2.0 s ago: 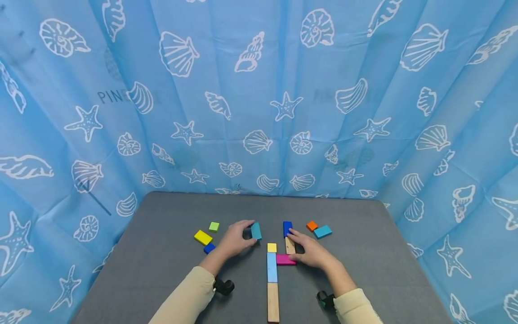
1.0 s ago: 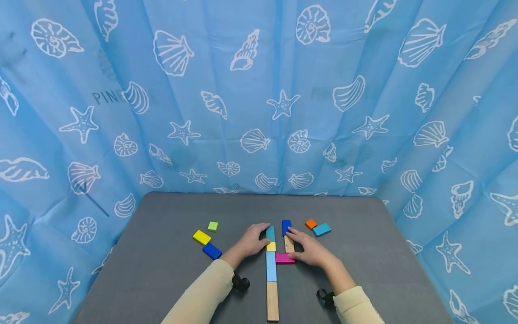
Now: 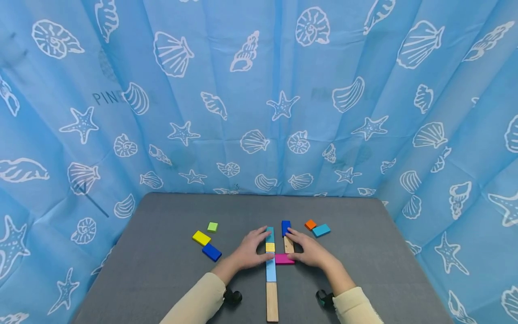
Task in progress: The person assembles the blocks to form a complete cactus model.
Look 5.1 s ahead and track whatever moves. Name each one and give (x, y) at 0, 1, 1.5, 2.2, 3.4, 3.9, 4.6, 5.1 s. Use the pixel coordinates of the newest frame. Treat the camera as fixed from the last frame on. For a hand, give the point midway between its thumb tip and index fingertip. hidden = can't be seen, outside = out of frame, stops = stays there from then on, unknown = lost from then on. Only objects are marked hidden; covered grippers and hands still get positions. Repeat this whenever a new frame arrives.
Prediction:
teal rectangular block: (321, 230) (321, 230) (321, 229) (321, 230) (304, 217) (288, 214) (270, 216) (269, 219)
left hand: (278, 243) (282, 262) stops

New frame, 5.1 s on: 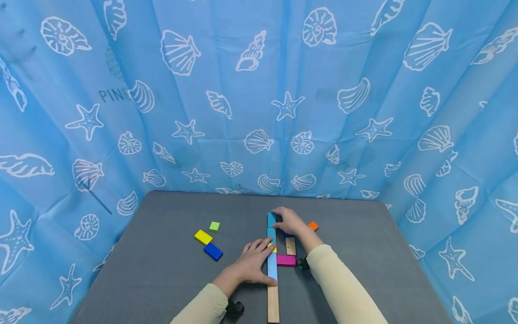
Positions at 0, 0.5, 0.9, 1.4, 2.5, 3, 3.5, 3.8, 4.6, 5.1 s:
small orange square block: (313, 226) (313, 226) (313, 226) (313, 226) (308, 224) (301, 218) (295, 215) (291, 213) (285, 210) (280, 206)
right hand: (277, 219) (281, 216) (295, 216) (311, 218) (314, 225) (307, 219) (300, 215) (297, 214) (290, 210) (286, 206)

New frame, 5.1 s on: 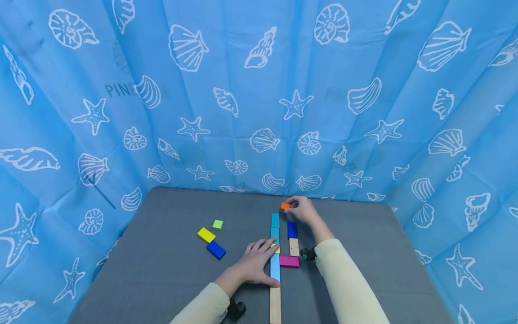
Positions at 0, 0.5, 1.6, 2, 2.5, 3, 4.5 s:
dark blue rectangular block: (216, 250) (216, 250) (216, 250) (216, 250) (216, 250) (216, 250) (233, 243)
left hand: (287, 263) (287, 263) (287, 263) (288, 263) (288, 263) (283, 258) (241, 243)
right hand: (290, 207) (284, 206) (284, 205) (287, 213) (295, 235) (297, 249) (296, 249)

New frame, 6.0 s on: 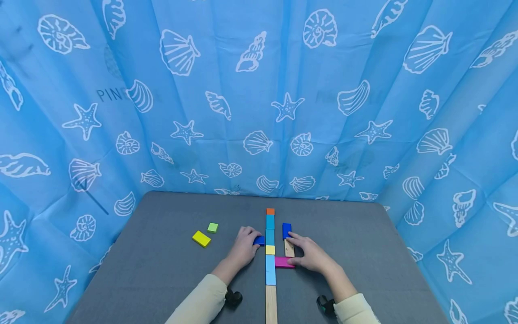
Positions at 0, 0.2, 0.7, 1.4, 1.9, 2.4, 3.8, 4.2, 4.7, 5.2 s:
yellow rectangular block: (202, 238) (202, 238) (202, 238) (202, 238) (202, 238) (224, 224) (251, 228) stops
left hand: (266, 240) (267, 239) (252, 232) (207, 237) (207, 237) (229, 224) (252, 226) (232, 220) (216, 224) (218, 226)

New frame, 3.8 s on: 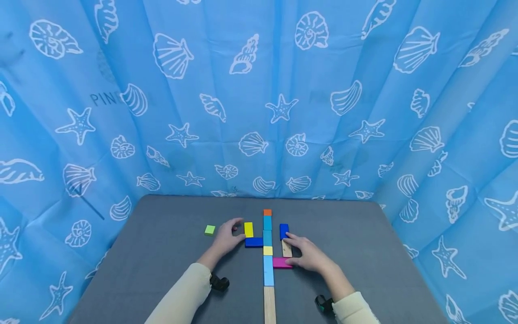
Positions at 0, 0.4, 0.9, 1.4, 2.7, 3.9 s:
small light green square block: (210, 229) (210, 229) (210, 229) (210, 229) (220, 219) (243, 216)
left hand: (249, 227) (229, 222) (213, 226) (215, 228) (226, 220) (248, 217)

